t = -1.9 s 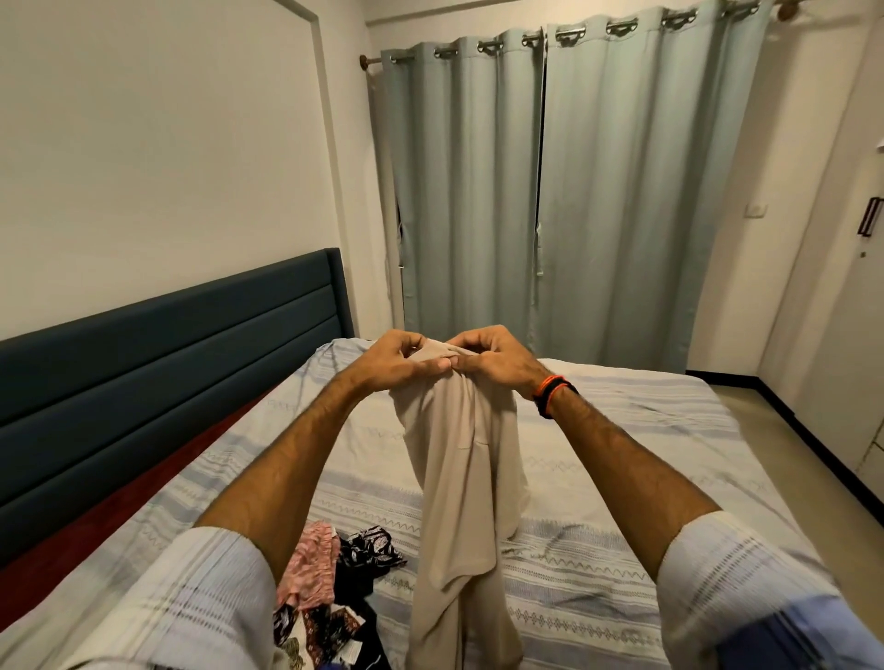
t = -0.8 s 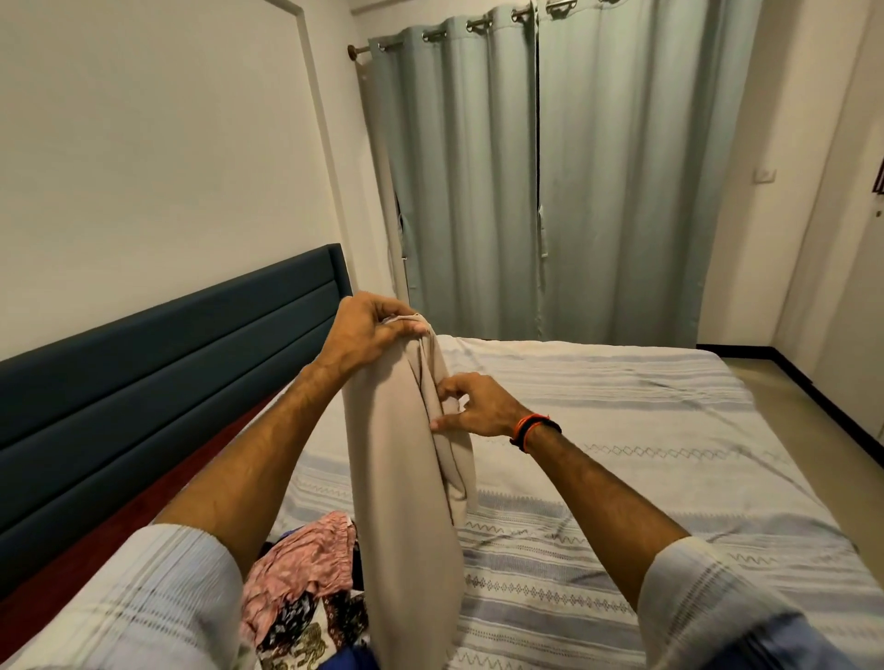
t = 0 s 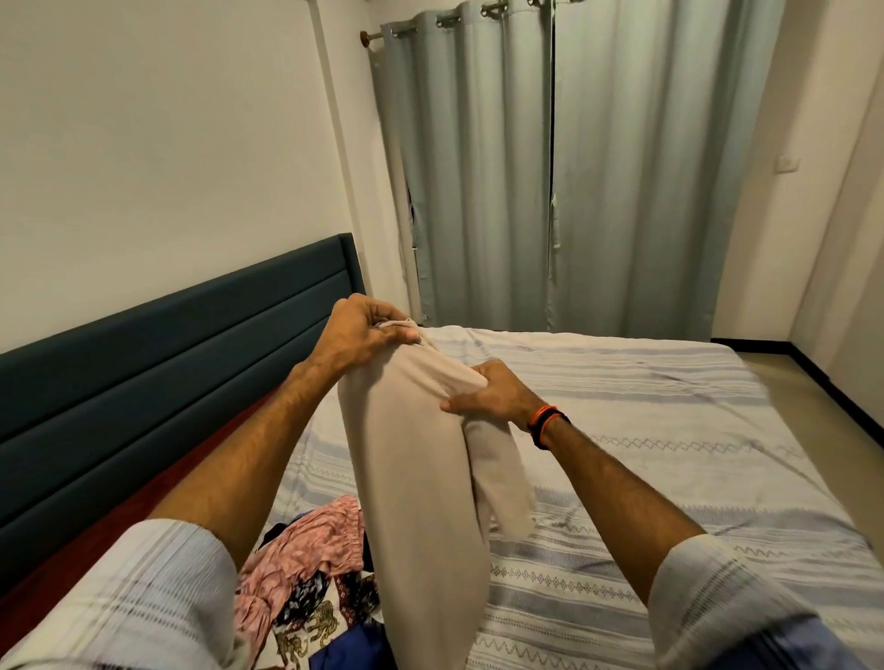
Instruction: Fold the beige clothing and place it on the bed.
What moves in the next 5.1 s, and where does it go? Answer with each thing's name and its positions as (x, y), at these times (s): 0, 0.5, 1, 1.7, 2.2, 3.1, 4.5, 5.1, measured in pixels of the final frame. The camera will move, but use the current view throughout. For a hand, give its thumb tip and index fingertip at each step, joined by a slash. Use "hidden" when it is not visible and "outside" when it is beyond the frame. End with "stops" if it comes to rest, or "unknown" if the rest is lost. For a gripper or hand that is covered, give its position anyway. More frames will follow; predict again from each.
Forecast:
beige T-shirt: (425, 497) (415, 497) (417, 499) (402, 499) (403, 495) (394, 498) (397, 490) (441, 474)
left hand: (419, 330)/(415, 325) (415, 322)/(410, 317) (401, 308)/(397, 316) (403, 306)/(396, 315) (407, 325)/(404, 326) (390, 328)/(387, 328) (391, 315)/(386, 314) (392, 345)/(381, 335)
right hand: (439, 407)/(452, 402) (440, 402)/(447, 395) (431, 368)/(438, 393) (406, 385)/(421, 384) (427, 418)/(429, 421) (427, 409)/(445, 400) (450, 431)/(464, 411) (495, 372)/(502, 368)

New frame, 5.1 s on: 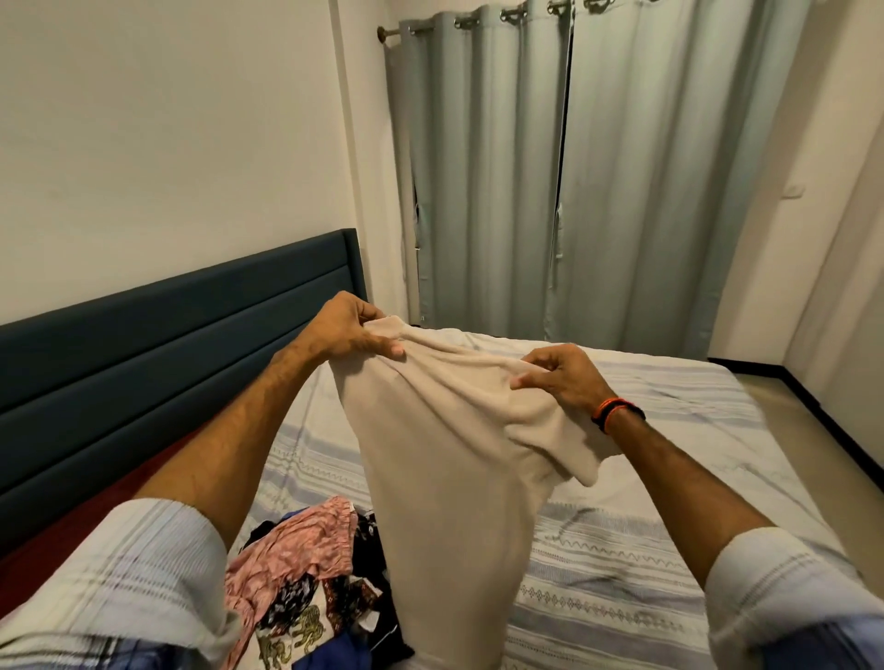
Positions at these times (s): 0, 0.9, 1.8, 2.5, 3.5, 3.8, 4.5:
beige T-shirt: (449, 483) (503, 454) (523, 474) (555, 326) (530, 632) (526, 654) (521, 649)
left hand: (406, 347)/(394, 337) (455, 280)/(438, 287) (485, 305)/(475, 314) (503, 258)/(502, 261) outside outside outside
right hand: (509, 382)/(516, 378) (618, 356)/(618, 366) (628, 374)/(634, 391) (641, 290)/(631, 287) outside outside outside

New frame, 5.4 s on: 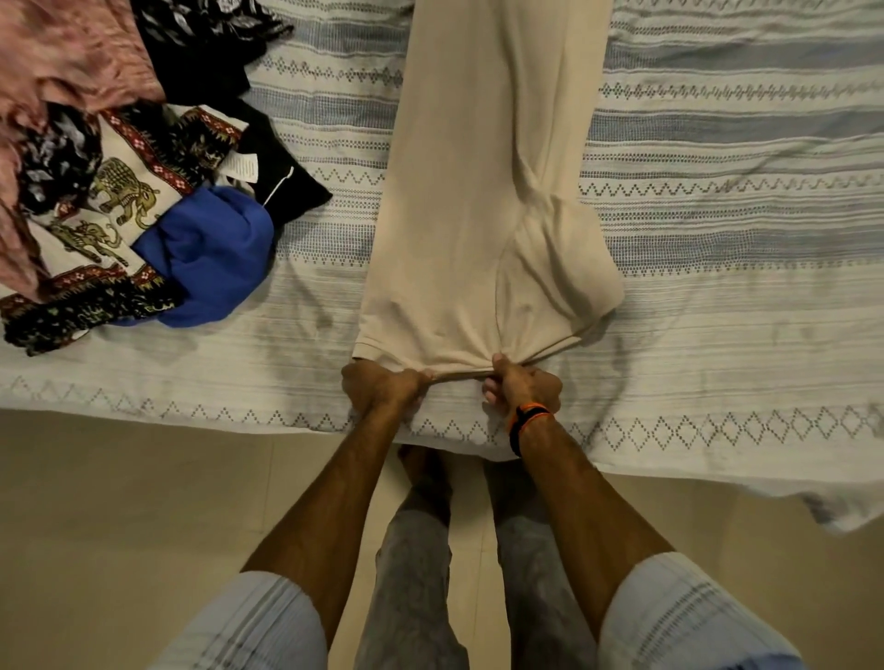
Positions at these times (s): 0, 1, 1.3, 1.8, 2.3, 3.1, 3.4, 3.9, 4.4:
beige T-shirt: (483, 173) (508, 157) (542, 136) (503, 144) (504, 149) (500, 152) (502, 154) (500, 160) (516, 151)
left hand: (437, 368)/(375, 376) (572, 292)/(554, 283) (582, 224)/(569, 263) (537, 262)/(523, 264) (515, 256)/(505, 263) (516, 253)/(506, 252) (517, 257)/(508, 254) (528, 254)/(512, 257) (643, 310)/(633, 284)
right hand: (494, 355)/(497, 372) (603, 277)/(611, 299) (567, 284)/(552, 279) (597, 251)/(615, 253) (582, 221)/(578, 222) (619, 282)/(638, 276) (619, 285)/(650, 276) (608, 289)/(597, 259) (635, 254)/(633, 272)

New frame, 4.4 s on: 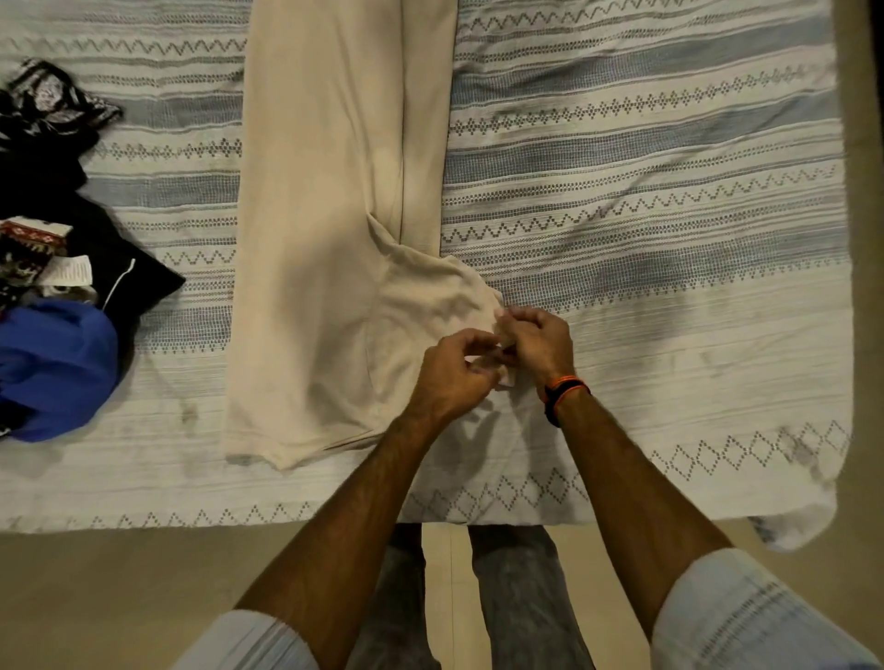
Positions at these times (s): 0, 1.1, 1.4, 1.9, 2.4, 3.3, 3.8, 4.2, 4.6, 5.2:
beige T-shirt: (345, 221) (327, 218) (309, 213) (312, 213) (310, 212) (313, 221) (313, 218) (310, 223) (313, 222) (314, 209)
left hand: (503, 370)/(496, 340) (394, 368)/(392, 367) (287, 383)/(308, 391) (322, 399)/(305, 401) (300, 363)/(278, 343) (331, 292)/(303, 281) (329, 306)/(296, 276) (358, 370)/(344, 308) (345, 394)/(319, 292) (302, 344)/(257, 300)
right hand: (496, 307)/(501, 323) (370, 285)/(379, 286) (372, 317)/(386, 308) (393, 395)/(416, 367) (378, 388)/(366, 361) (368, 384)/(351, 356) (350, 399)/(321, 339) (345, 369)/(368, 302) (364, 412)/(367, 285) (367, 337)/(400, 308)

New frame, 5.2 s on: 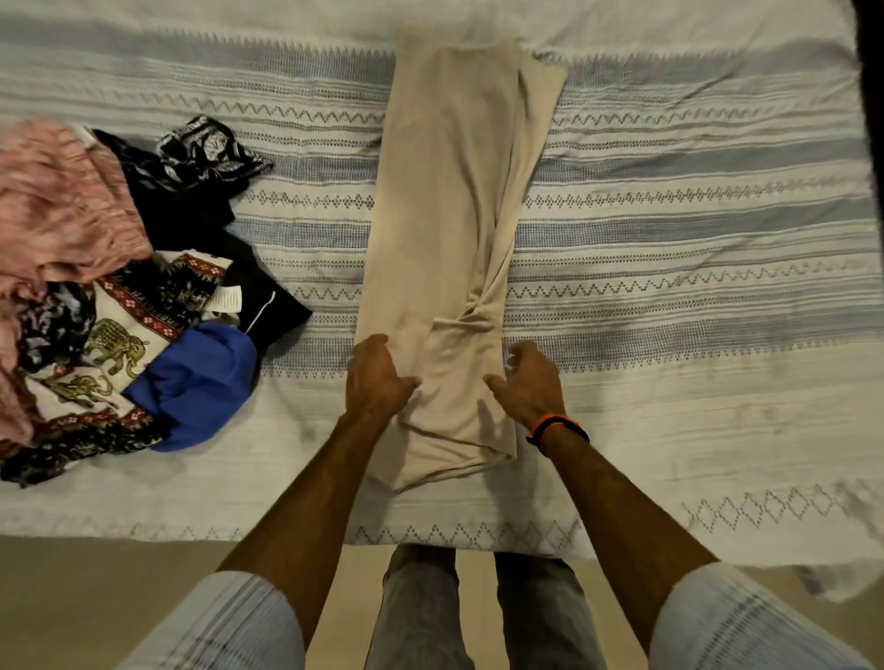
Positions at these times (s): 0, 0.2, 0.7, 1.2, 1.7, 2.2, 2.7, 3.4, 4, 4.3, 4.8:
beige T-shirt: (445, 263) (438, 265) (437, 274) (444, 325) (452, 360) (456, 250) (458, 233) (458, 231) (475, 340) (486, 377) (475, 317)
left hand: (422, 379)/(381, 336) (386, 408)/(334, 381) (380, 416)/(364, 415) (374, 485)/(364, 492) (374, 503)/(364, 511) (370, 258)/(382, 275) (419, 376)/(416, 299) (393, 344)/(422, 307) (390, 460)/(423, 425) (388, 479)/(419, 442) (381, 304)/(394, 287)
right hand: (484, 377)/(509, 353) (479, 402)/(510, 391) (476, 423)/(490, 418) (488, 476)/(496, 472) (510, 494)/(512, 481) (527, 281)/(523, 280) (452, 376)/(469, 300) (485, 338)/(469, 305) (518, 463)/(499, 428) (536, 496)/(518, 448) (541, 312)/(533, 284)

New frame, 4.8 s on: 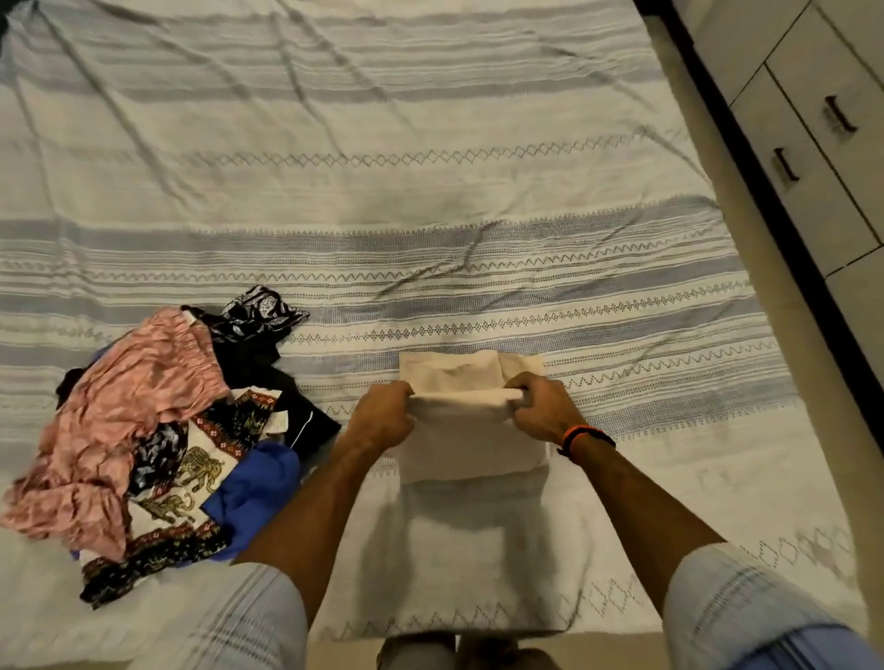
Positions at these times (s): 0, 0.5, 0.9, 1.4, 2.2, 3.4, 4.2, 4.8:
beige T-shirt: (470, 417) (464, 395) (467, 392) (467, 394) (468, 393) (583, 400) (783, 435) (765, 442)
left hand: (401, 414)/(408, 400) (397, 343)/(391, 334) (457, 394)/(436, 371) (446, 402)/(417, 368) (436, 387)/(394, 363) (548, 406)/(528, 385) (764, 435)/(724, 419) (755, 474)/(731, 424)
right hand: (515, 410)/(508, 389) (502, 348)/(508, 334) (462, 394)/(474, 360) (465, 396)/(494, 353) (494, 380)/(528, 356) (623, 393)/(631, 382) (825, 429)/(823, 418) (796, 472)/(794, 430)

